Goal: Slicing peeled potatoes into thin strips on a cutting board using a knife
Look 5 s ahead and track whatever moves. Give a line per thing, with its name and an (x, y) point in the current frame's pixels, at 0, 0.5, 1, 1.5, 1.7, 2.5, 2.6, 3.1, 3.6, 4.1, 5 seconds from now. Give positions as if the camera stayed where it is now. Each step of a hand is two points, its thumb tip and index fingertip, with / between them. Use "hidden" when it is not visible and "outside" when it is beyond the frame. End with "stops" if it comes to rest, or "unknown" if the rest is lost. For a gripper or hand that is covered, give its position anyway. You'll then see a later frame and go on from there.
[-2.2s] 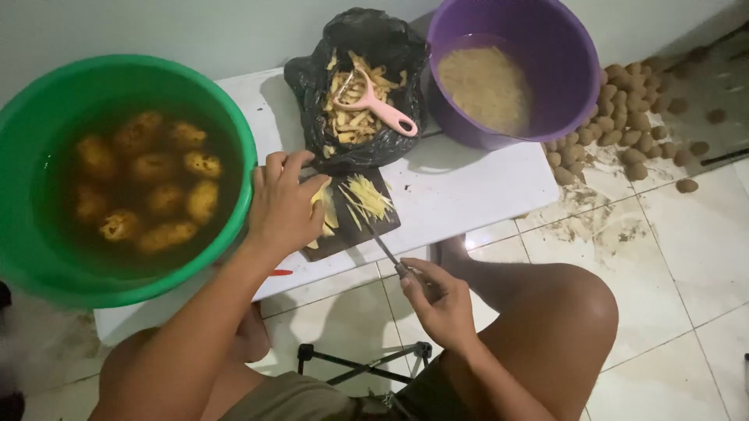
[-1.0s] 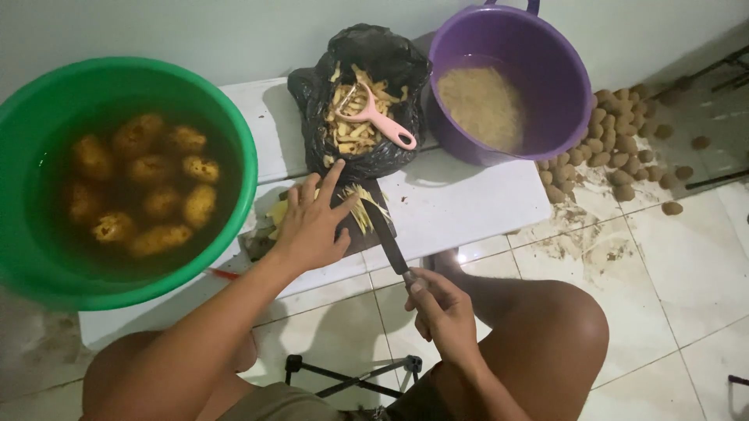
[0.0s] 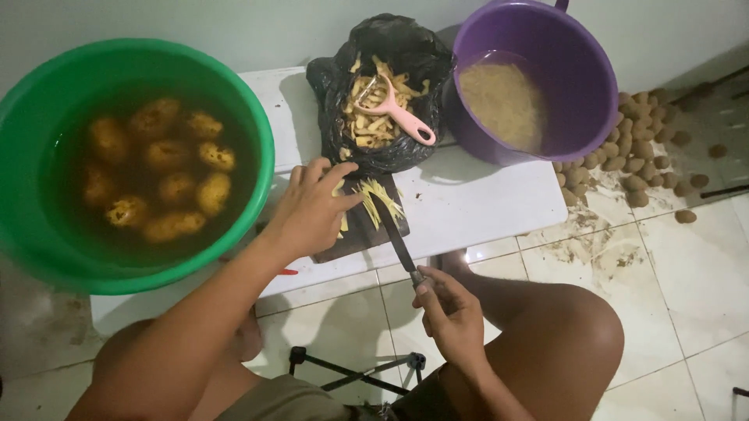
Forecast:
kitchen knife: (405, 256) (417, 252) (423, 254) (421, 257) (421, 256) (424, 256) (427, 255) (432, 258) (421, 258) (398, 260) (374, 259)
flat potato slice: hidden hidden hidden hidden hidden (340, 218) (342, 219) (347, 220) (353, 221) (354, 226) (355, 228)
left hand: (335, 210)/(360, 199) (343, 220)/(374, 203) (344, 218)/(376, 202) (344, 215)/(378, 200) (347, 215)/(380, 201) (336, 235)/(338, 202) (344, 237)/(333, 207) (350, 219)/(340, 221) (338, 206)/(335, 215) (348, 215)/(343, 209) (348, 223)/(342, 224)
right hand: (422, 287)/(417, 270) (433, 282)/(430, 263) (438, 291)/(438, 270) (436, 288)/(426, 270) (437, 289)/(428, 271) (439, 293)/(438, 272) (440, 291)/(440, 270) (445, 292)/(445, 271) (431, 289)/(434, 268) (408, 296)/(410, 267) (380, 298)/(382, 267)

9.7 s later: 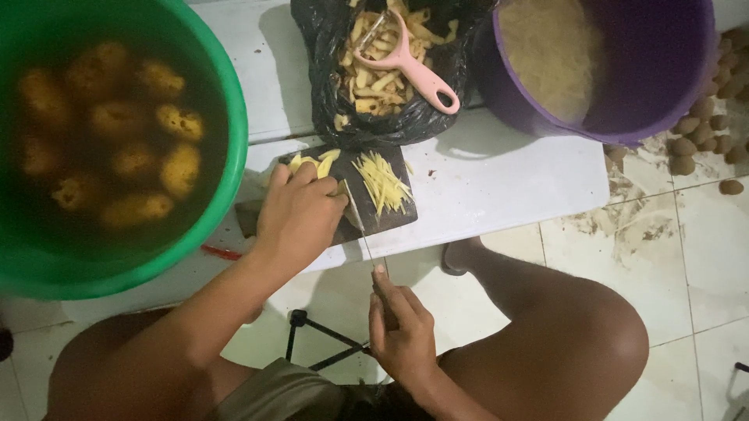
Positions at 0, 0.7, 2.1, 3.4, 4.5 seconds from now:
kitchen knife: (370, 255) (370, 256) (396, 259) (367, 251) (372, 256)
left hand: (339, 205)/(336, 209) (337, 201)/(334, 214) (325, 202)/(335, 212) (336, 201)/(331, 218) (321, 199)/(330, 212)
right hand: (374, 301)/(379, 269) (375, 299)/(377, 267) (394, 300)/(393, 291) (366, 286)/(376, 269) (372, 291)/(383, 274)

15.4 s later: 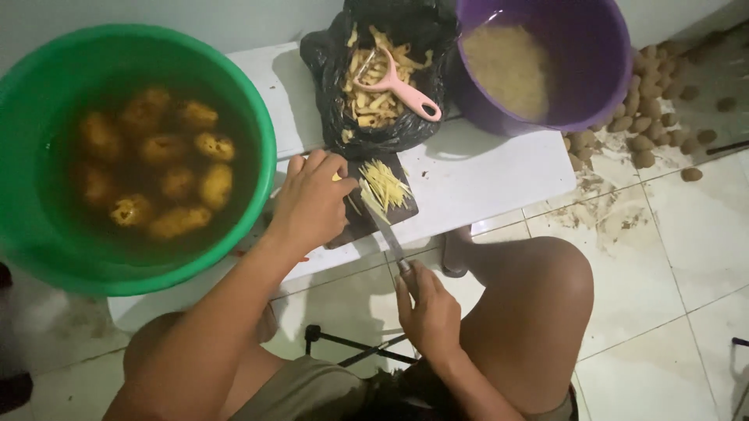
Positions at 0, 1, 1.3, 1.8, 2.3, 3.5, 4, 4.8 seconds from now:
kitchen knife: (398, 254) (397, 254) (404, 255) (431, 258) (423, 255) (386, 259) (400, 254) (402, 248)
left hand: (335, 200)/(352, 192) (343, 231)/(367, 195) (342, 222)/(372, 192) (349, 223)/(371, 188) (356, 226)/(372, 194) (332, 194)/(347, 171) (339, 193)/(333, 189) (341, 191)/(344, 174)
right hand: (400, 282)/(409, 265) (402, 283)/(408, 263) (409, 288)/(419, 266) (437, 293)/(442, 276) (429, 288)/(431, 273) (398, 289)/(398, 279) (409, 286)/(413, 269) (409, 277)/(411, 266)

